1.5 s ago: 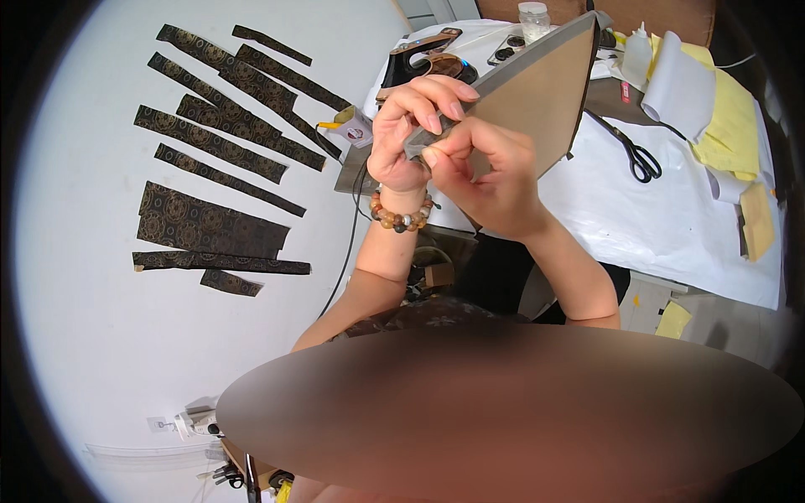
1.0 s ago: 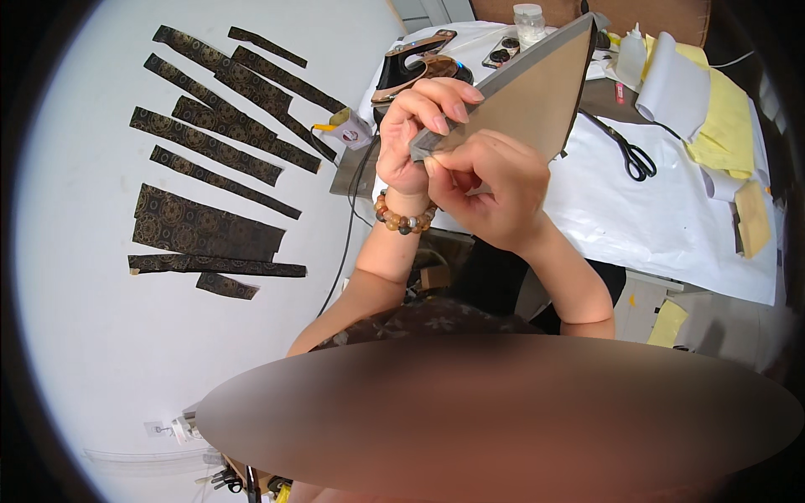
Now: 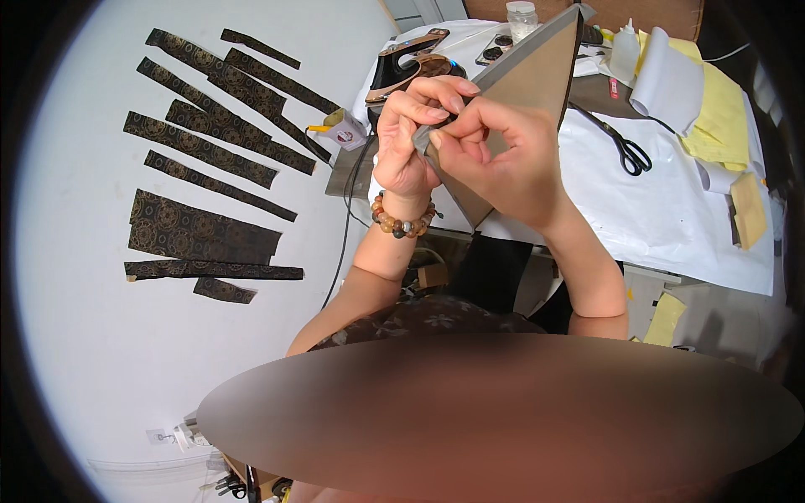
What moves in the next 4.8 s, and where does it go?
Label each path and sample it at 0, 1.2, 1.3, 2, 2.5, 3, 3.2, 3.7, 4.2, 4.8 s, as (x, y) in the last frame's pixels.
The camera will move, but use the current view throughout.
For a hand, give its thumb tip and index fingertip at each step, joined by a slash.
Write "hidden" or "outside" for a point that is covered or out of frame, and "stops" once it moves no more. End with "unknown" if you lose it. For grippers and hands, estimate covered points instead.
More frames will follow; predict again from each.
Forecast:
brown panel with gray fabric edging: (518, 94) (484, 165) (484, 166) (485, 151) (509, 168) (523, 230) (505, 264) (488, 265) (466, 262) (474, 265)
left hand: (399, 125)/(438, 123) (401, 116)/(443, 122) (402, 118)/(448, 123) (407, 104)/(442, 93) (449, 20)/(491, 84) (491, 17)/(513, 106) (510, 56)/(509, 129) (505, 71)/(497, 135) (452, 73)/(466, 155) (474, 76)/(480, 141)
right hand: (445, 141)/(456, 144) (451, 130)/(476, 129) (454, 131)/(484, 128) (457, 106)/(478, 114) (527, 115)/(511, 110) (571, 174)/(538, 162) (543, 189)/(524, 185) (518, 195)/(515, 190) (529, 200)/(519, 185) (485, 198)/(488, 196)

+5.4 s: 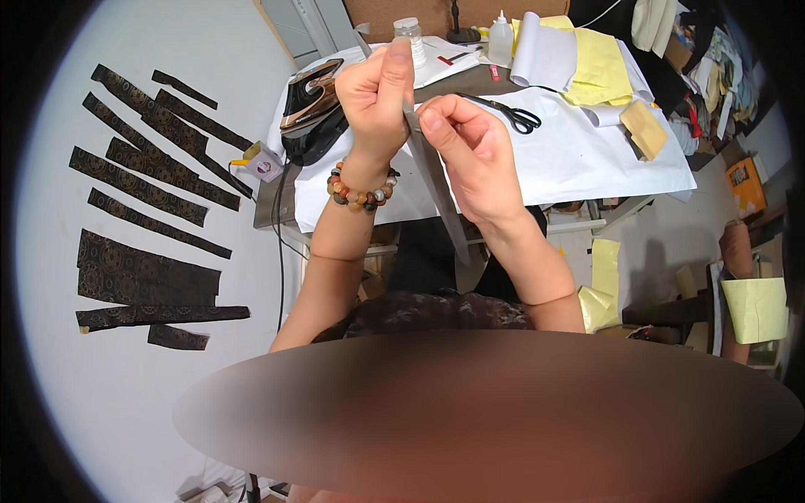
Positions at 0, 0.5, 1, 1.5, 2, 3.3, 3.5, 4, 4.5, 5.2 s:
brown panel with gray fabric edging: (433, 174) (428, 170) (421, 169) (415, 170) (410, 176) (413, 168) (413, 172) (419, 171) (403, 145) (425, 138)
left hand: (396, 47)/(401, 99) (388, 45)/(405, 98) (394, 34)/(398, 96) (404, 32)/(399, 91) (418, 33)/(404, 97) (410, 24)/(401, 87) (425, 29)/(408, 94) (401, 27)/(402, 95) (275, 45)/(312, 95) (325, 97)/(349, 91)
right hand: (424, 115)/(416, 124) (413, 116)/(416, 131) (426, 108)/(410, 124) (419, 118)/(415, 117) (417, 124)/(419, 128) (418, 114)/(420, 121) (418, 116)/(425, 123) (418, 116)/(427, 108) (458, 104)/(469, 85) (482, 108)/(486, 97)

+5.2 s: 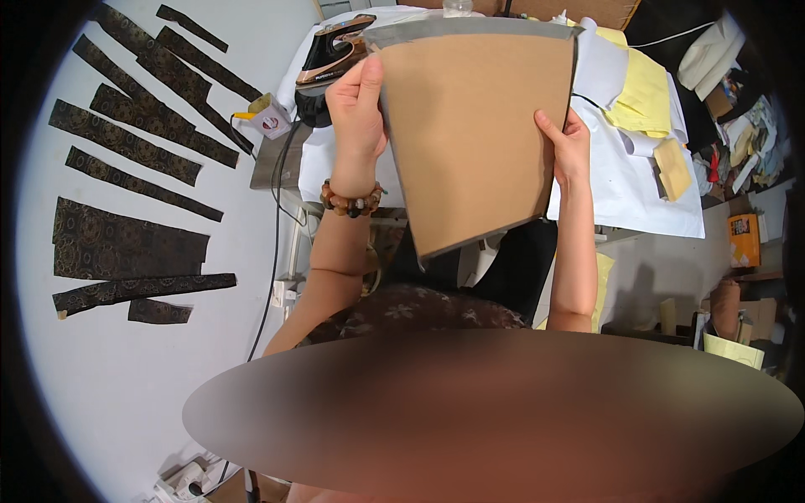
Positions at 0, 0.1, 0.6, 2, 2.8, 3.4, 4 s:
brown panel with gray fabric edging: (470, 132) (474, 129) (479, 133) (457, 143) stops
left hand: (367, 60)/(397, 59) (367, 63)/(393, 60) (408, 145)/(408, 127) (458, 201)/(453, 171) (438, 204)/(432, 192) (435, 193)/(428, 190) (440, 188)/(431, 181)
right hand: (536, 111)/(540, 99) (538, 114)/(542, 102) (508, 83)/(518, 67) (471, 196)/(477, 174) (453, 198)/(462, 192) (450, 192)/(460, 185) (459, 182)/(469, 177)

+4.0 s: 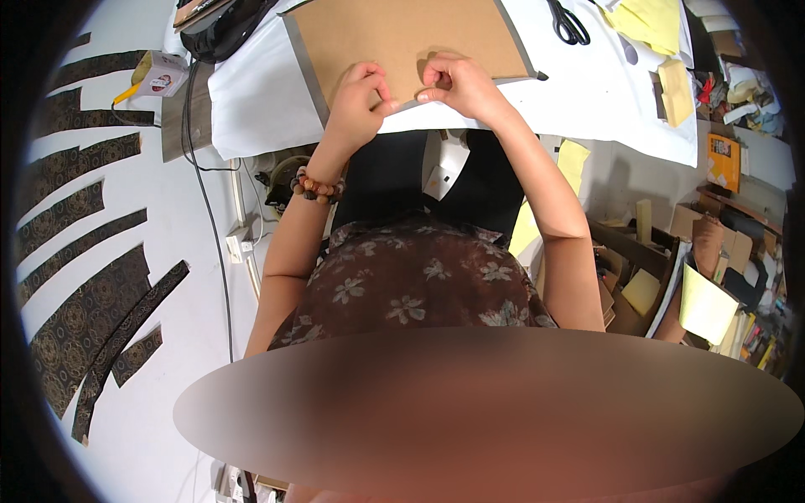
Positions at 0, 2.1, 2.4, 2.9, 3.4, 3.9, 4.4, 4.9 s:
brown panel with gray fabric edging: (405, 44) (403, 25) stops
black and copper cordless iron: (201, 8) hidden (456, 104) (439, 97) (422, 87) (504, 60) (550, 152) (542, 140)
left hand: (395, 102)/(382, 95) (387, 118)/(386, 100) (364, 96)/(382, 83) (350, 92)/(375, 81) (347, 86)/(372, 73) (364, 66)/(371, 48) (503, 64)/(501, 53) (515, 64)/(503, 58)

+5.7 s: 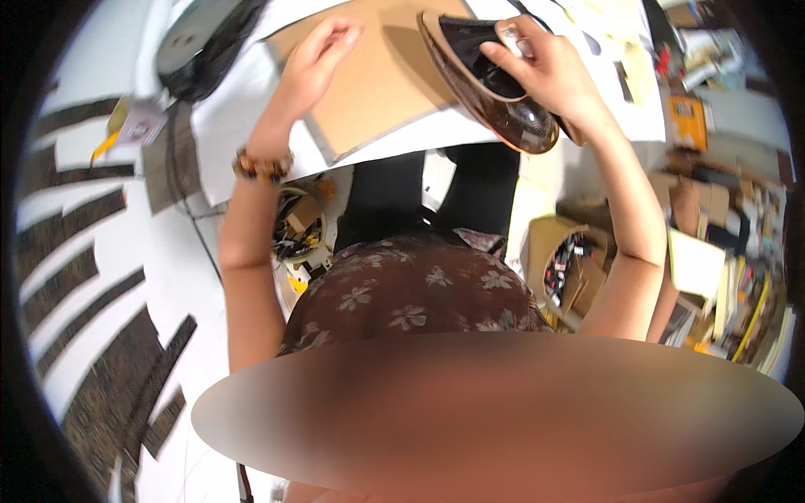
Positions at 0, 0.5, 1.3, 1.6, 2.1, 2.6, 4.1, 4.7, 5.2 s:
brown panel with gray fabric edging: (375, 75) (375, 75) (408, 60) (360, 12) (258, 175) (319, 273) (407, 306) (400, 307) (392, 301)
black and copper cordless iron: (488, 78) (188, 15) outside stops
large black scissors: (528, 15) (528, 15) (528, 15) (528, 15) outside (540, 70) (418, 209) (425, 196) (428, 184)
left hand: (354, 45)/(359, 36) (353, 168)/(349, 130) (324, 159)/(338, 140) (127, 54)/(143, 40) unknown

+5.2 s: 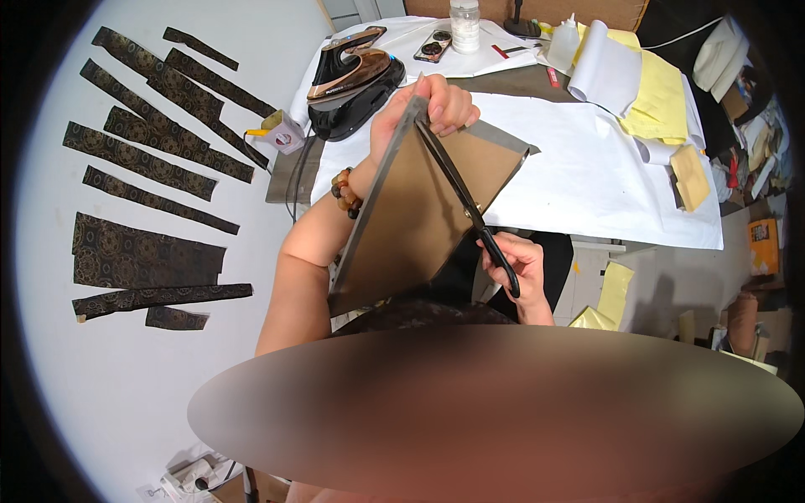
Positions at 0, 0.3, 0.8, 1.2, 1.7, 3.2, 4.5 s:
brown panel with gray fabric edging: (418, 204) (412, 205) (410, 212) (416, 209) (417, 209) (418, 206) (462, 177)
large black scissors: (475, 216) (480, 206) (482, 208) (483, 203) (486, 202) (479, 202) hidden
left hand: (420, 74)/(428, 119) (424, 74)/(432, 116) (415, 70)/(425, 110) (417, 72)/(427, 109) (418, 76)/(424, 111) (419, 74)/(427, 108) (359, 187)/(370, 168)
right hand: (488, 270)/(479, 239) (484, 263)/(494, 229) (481, 258)/(495, 227) (480, 253)/(501, 223) (485, 248)/(505, 221) (485, 251)/(498, 226) (496, 125)/(500, 124)

